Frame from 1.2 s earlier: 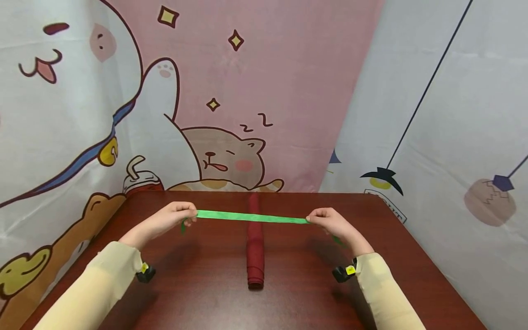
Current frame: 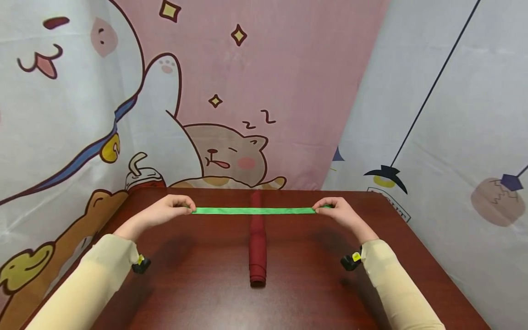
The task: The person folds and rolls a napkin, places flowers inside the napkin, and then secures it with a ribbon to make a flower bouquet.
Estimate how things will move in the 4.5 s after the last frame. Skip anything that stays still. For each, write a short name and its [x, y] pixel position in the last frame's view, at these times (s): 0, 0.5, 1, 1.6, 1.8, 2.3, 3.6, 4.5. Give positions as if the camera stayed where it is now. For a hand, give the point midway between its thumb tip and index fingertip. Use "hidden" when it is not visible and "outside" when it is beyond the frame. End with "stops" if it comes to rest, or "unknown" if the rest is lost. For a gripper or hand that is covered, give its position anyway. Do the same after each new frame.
green satin ribbon: [254, 211] [257, 194] [259, 182] [257, 183] [257, 184] [255, 186] [263, 194] [262, 193]
left hand: [198, 212] [205, 193] [207, 178] [212, 177] [214, 179] [216, 182] [215, 194] [218, 192]
right hand: [322, 209] [319, 195] [319, 185] [311, 188] [308, 190] [306, 191] [306, 196] [303, 195]

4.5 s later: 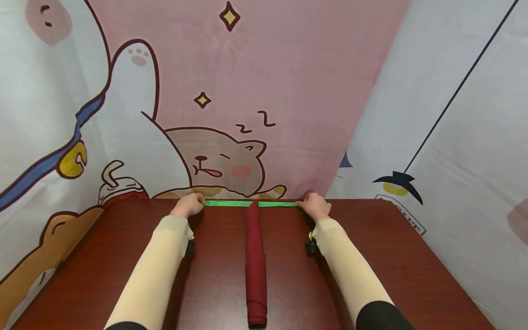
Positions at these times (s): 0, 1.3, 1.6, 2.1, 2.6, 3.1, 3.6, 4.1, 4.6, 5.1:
green satin ribbon: [260, 204] [260, 214] [261, 217] [261, 223] [261, 225] [261, 223] [260, 220] [260, 223] [256, 225] [254, 223]
left hand: [208, 204] [204, 215] [201, 220] [200, 229] [198, 231] [203, 224] [203, 222] [199, 228] [193, 232] [199, 225]
right hand: [306, 206] [311, 214] [311, 217] [315, 225] [316, 228] [313, 222] [313, 219] [313, 224] [309, 225] [307, 220]

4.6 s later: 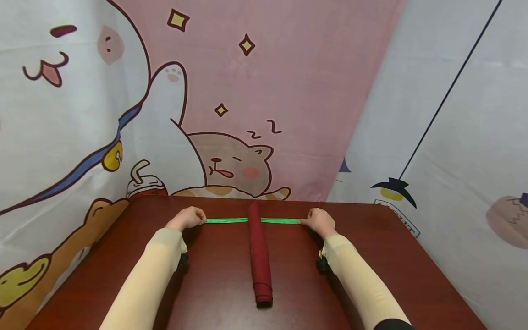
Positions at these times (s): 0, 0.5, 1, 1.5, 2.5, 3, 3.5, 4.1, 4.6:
green satin ribbon: [262, 220] [261, 218] [261, 216] [246, 220] [249, 218] [249, 217] [249, 219] stops
left hand: [207, 223] [213, 218] [210, 218] [204, 225] [214, 217] [217, 218] [214, 220] stops
right hand: [310, 223] [308, 218] [304, 217] [301, 221] [308, 214] [312, 217] [311, 220] [313, 222] [320, 218]

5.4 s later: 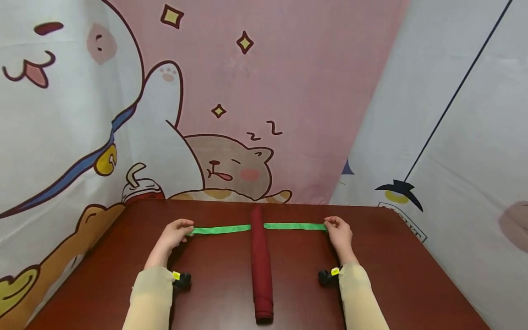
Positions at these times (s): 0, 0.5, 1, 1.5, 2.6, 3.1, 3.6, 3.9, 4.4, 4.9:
green satin ribbon: [249, 227] [248, 227] [249, 227] [245, 228] [247, 232] [247, 235] [248, 237] [248, 239] [249, 241] [248, 246]
left hand: [197, 226] [196, 230] [196, 234] [191, 233] [194, 236] [192, 239] [195, 234] [193, 240] [191, 243] [188, 248]
right hand: [332, 220] [332, 222] [332, 225] [322, 226] [328, 232] [329, 234] [328, 230] [331, 233] [333, 237] [334, 242]

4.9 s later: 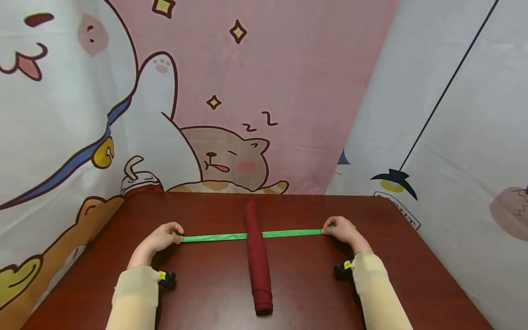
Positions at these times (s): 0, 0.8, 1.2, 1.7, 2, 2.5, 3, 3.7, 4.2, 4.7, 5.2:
green satin ribbon: [246, 237] [245, 245] [245, 246] [245, 249] [246, 247] [247, 247] [246, 245] stops
left hand: [186, 239] [185, 243] [195, 225] [224, 219] [242, 226] [250, 229] [245, 228] [248, 229] [251, 231] [253, 234] [255, 230]
right hand: [329, 231] [336, 240] [333, 223] [303, 213] [285, 225] [276, 227] [282, 230] [270, 236] [260, 240] stops

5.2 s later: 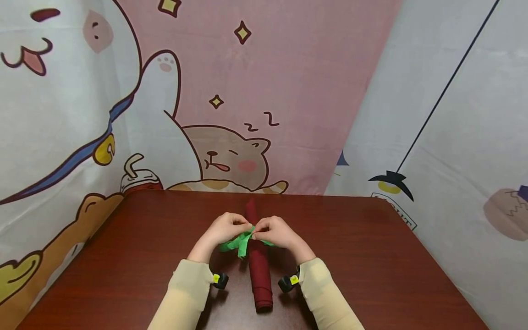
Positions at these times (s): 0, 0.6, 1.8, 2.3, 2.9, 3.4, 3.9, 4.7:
green satin ribbon: [244, 241] [249, 236] [257, 235] stops
left hand: [256, 228] [261, 231] [244, 228] [231, 225] [213, 229] [201, 233] stops
right hand: [258, 237] [262, 232] [279, 227] [294, 223] [315, 225] [321, 231] [323, 234] [324, 236]

